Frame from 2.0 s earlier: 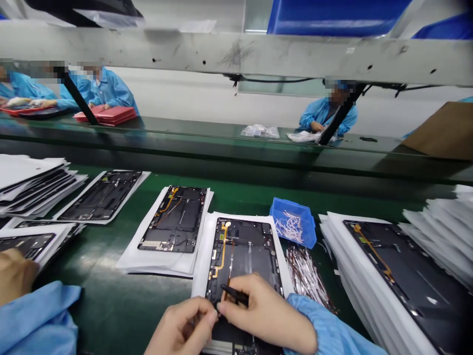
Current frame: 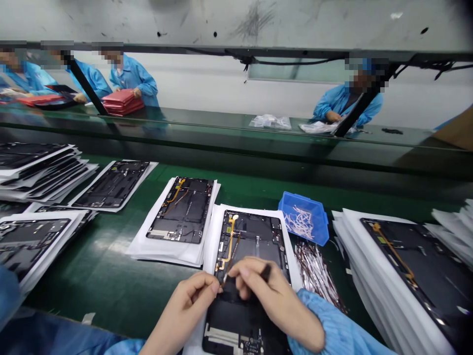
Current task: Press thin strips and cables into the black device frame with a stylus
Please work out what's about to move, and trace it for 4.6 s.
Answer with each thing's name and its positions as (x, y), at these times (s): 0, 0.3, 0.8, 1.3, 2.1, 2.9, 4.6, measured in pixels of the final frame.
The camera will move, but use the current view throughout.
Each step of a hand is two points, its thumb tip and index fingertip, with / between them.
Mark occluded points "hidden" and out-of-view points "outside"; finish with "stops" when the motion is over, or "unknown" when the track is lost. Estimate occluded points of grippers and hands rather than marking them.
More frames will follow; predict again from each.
black stylus: (265, 272) (262, 288) (258, 285) (260, 287) (251, 288) (248, 288) (261, 278)
thin brown flex cable strip: (230, 263) (230, 262) (236, 260) (247, 264) (242, 265) (239, 263) (236, 267)
left hand: (219, 283)/(216, 301) (219, 282)/(215, 300) (218, 284)/(216, 300) (213, 281)/(211, 287) stops
right hand: (238, 266)/(231, 287) (233, 291)/(229, 293) (229, 282)/(224, 285) (232, 279)/(222, 283) (225, 283)/(218, 294) (223, 284)/(216, 294) (234, 275)/(235, 289)

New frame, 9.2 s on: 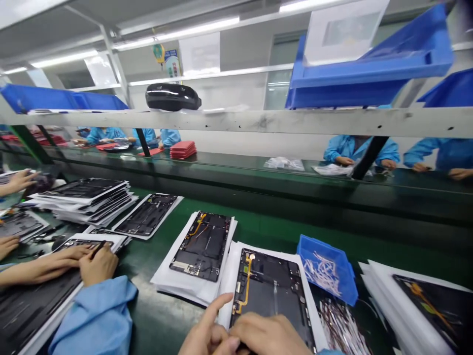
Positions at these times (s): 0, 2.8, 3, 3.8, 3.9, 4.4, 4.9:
black stylus: hidden (328, 272) (258, 339) (260, 314) (259, 314) (259, 316) (255, 321)

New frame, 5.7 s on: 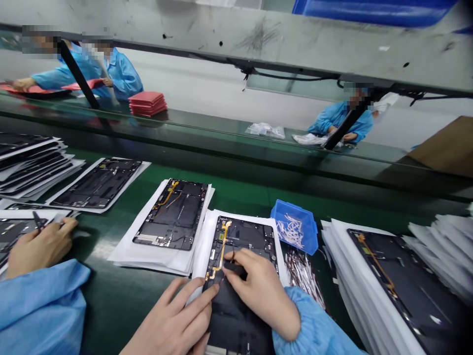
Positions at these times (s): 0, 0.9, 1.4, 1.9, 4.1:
black stylus: (234, 267) (239, 253) (235, 257) (235, 258) (246, 245)
thin brown flex cable strip: (223, 273) (228, 267) (227, 269) (227, 269) (230, 266)
right hand: (230, 267)/(224, 261) (243, 254)/(236, 250) (244, 254)/(236, 252) (241, 254)/(237, 253) (242, 249)/(240, 245)

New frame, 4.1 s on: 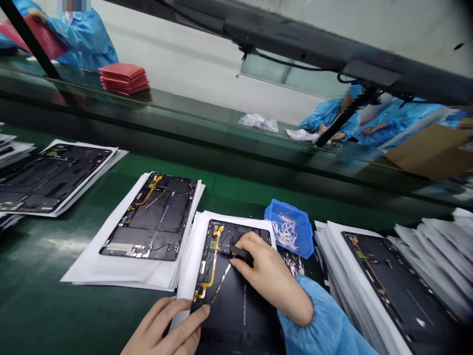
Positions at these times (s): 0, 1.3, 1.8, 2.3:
black stylus: (240, 253) (242, 263) (234, 269) (234, 270)
left hand: (192, 350)/(200, 338) outside/(205, 327) (190, 354)/(202, 335) outside/(203, 336)

